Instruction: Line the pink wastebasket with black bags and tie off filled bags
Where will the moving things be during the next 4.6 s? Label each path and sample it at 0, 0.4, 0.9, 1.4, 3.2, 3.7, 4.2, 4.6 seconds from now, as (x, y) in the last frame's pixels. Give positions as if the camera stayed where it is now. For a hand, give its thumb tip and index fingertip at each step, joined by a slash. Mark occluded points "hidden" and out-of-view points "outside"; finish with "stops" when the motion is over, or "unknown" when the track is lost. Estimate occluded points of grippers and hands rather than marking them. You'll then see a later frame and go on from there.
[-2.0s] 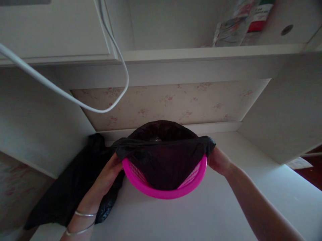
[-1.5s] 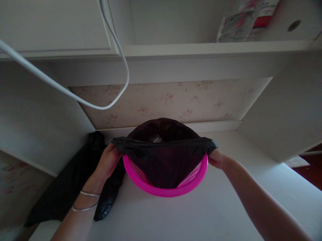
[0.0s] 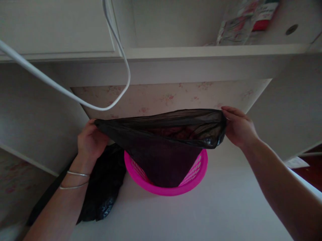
pink plastic wastebasket: (166, 173) (166, 173) (166, 173) (166, 173) (157, 157) (156, 139) (163, 136) (163, 136)
filled black trash bag: (164, 146) (162, 146) (162, 147) (161, 159) hidden hidden (186, 222) (171, 216)
left hand: (101, 124)/(98, 122) (114, 136)/(112, 128) (107, 128)/(116, 127) (178, 142)/(177, 121) (137, 132)/(138, 127) (140, 124)/(140, 122) (133, 139)/(134, 133) (158, 171)/(157, 169)
right hand: (223, 110)/(224, 107) (213, 145)/(213, 137) (216, 141)/(205, 117) (167, 125)/(163, 117) unknown

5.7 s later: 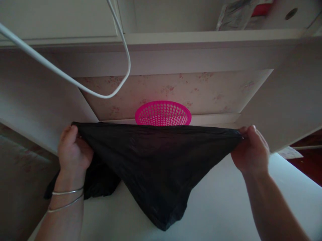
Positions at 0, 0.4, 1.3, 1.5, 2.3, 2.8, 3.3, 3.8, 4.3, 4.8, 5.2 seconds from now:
filled black trash bag: (161, 171) (158, 178) (158, 174) (157, 172) (162, 192) (164, 193) (163, 196) (163, 198) (164, 200) (169, 201) (172, 201)
left hand: (80, 127)/(80, 126) (89, 128)/(89, 128) (90, 140)/(95, 137) (87, 154)/(100, 135) (158, 141)/(152, 149) (165, 158)/(164, 152) (170, 163)/(169, 168) (174, 173)/(170, 168) (172, 175)/(173, 167) (177, 165)/(179, 167) (174, 166)/(176, 166)
right hand: (250, 126)/(244, 130) (237, 167)/(213, 130) (218, 143)/(216, 130) (216, 159)/(200, 137) unknown

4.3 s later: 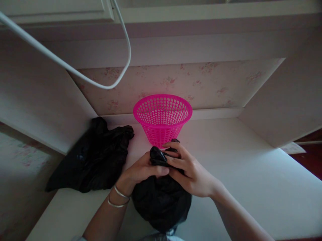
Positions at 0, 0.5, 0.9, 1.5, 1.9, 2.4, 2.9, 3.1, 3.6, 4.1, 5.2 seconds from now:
filled black trash bag: (162, 196) (167, 197) (170, 198) (169, 203) (167, 207) (170, 203) (170, 205) (168, 205) (169, 205) (172, 203) (176, 205)
left hand: (171, 171)/(172, 163) (176, 161)/(179, 162) (173, 161)/(175, 161) (171, 157)/(174, 157) (170, 159)/(174, 164) (170, 159)/(172, 162) (173, 160)/(174, 165) (171, 159)/(175, 166) (167, 154)/(174, 161) (162, 157)/(166, 167) (172, 183)/(178, 185)
right hand: (168, 168)/(157, 162) (176, 145)/(175, 153) (182, 148)/(178, 150) (170, 191)/(172, 173) (162, 183)/(162, 187) (185, 163)/(186, 163) (200, 179)/(185, 164) (171, 189)/(174, 157) (172, 174)/(174, 161) (191, 144)/(190, 148) (173, 171)/(169, 168)

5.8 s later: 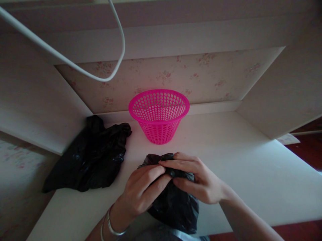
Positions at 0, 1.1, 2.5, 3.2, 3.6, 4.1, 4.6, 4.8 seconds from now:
pink plastic wastebasket: (159, 115) (159, 115) (159, 115) (159, 115) (159, 115) (159, 115) (158, 116) (161, 124)
filled black trash bag: (173, 201) (174, 203) (224, 166) (231, 136) (227, 137) (234, 140) stops
empty black trash bag: (90, 156) (90, 156) (90, 156) (90, 156) (90, 156) (90, 156) (95, 157) (101, 156)
left hand: (160, 184)/(172, 177) (162, 164)/(169, 155) (147, 171)/(149, 162) (151, 172)/(152, 168) (136, 168)/(139, 170) (114, 163)/(115, 161) (82, 151)/(70, 150) (103, 152)/(85, 151)
right hand: (174, 175)/(158, 164) (167, 172)/(156, 156) (224, 137)/(233, 154) (230, 114)/(235, 119) (220, 120)/(229, 115) (183, 133)/(185, 117) (174, 127)/(173, 121) (183, 138)/(181, 132)

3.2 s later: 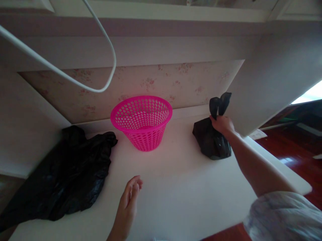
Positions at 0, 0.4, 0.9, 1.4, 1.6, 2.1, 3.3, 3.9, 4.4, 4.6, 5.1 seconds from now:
pink plastic wastebasket: (142, 123) (142, 123) (142, 123) (140, 125) (139, 134) (138, 110) stops
empty black trash bag: (64, 177) (64, 177) (64, 177) (73, 175) (81, 173) (89, 166) (152, 103) (164, 127) (151, 144) (154, 142) (161, 147)
left hand: (137, 184)/(139, 179) (120, 182)/(125, 183) (95, 180)/(96, 177) (56, 170)/(41, 170) (84, 168)/(61, 169) (82, 169)/(83, 165) (132, 142)/(140, 128) (118, 114)/(115, 104) (117, 128)/(122, 109) (120, 138)/(125, 124) (104, 157)/(108, 136)
right hand: (210, 117)/(214, 122) (202, 123)/(209, 118) (167, 139)/(168, 124) (158, 134)/(157, 128) (166, 145)/(164, 139) (205, 174)/(195, 170) (168, 120)/(164, 111) (208, 121)/(206, 119) (174, 120)/(166, 110) (178, 126)/(169, 119) (207, 138)/(200, 119)

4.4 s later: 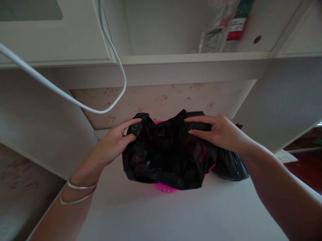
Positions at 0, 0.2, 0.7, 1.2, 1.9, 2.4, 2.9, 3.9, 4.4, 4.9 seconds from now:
empty black trash bag: (167, 153) (168, 152) (176, 156) (171, 162) (171, 163) (173, 160) (174, 162) (169, 163) (166, 167) (161, 163)
left hand: (139, 136)/(143, 120) (139, 145)/(143, 133) (126, 160)/(128, 142) (137, 173)/(135, 147) (139, 135)/(139, 138) (141, 129)/(142, 135) (132, 142)/(131, 146) (154, 223)/(162, 171) (154, 189)/(145, 199) (145, 217)/(156, 189)
right hand: (187, 133)/(180, 123) (190, 139)/(181, 131) (219, 152)/(212, 134) (204, 170)/(200, 141) (198, 130)/(197, 127) unknown

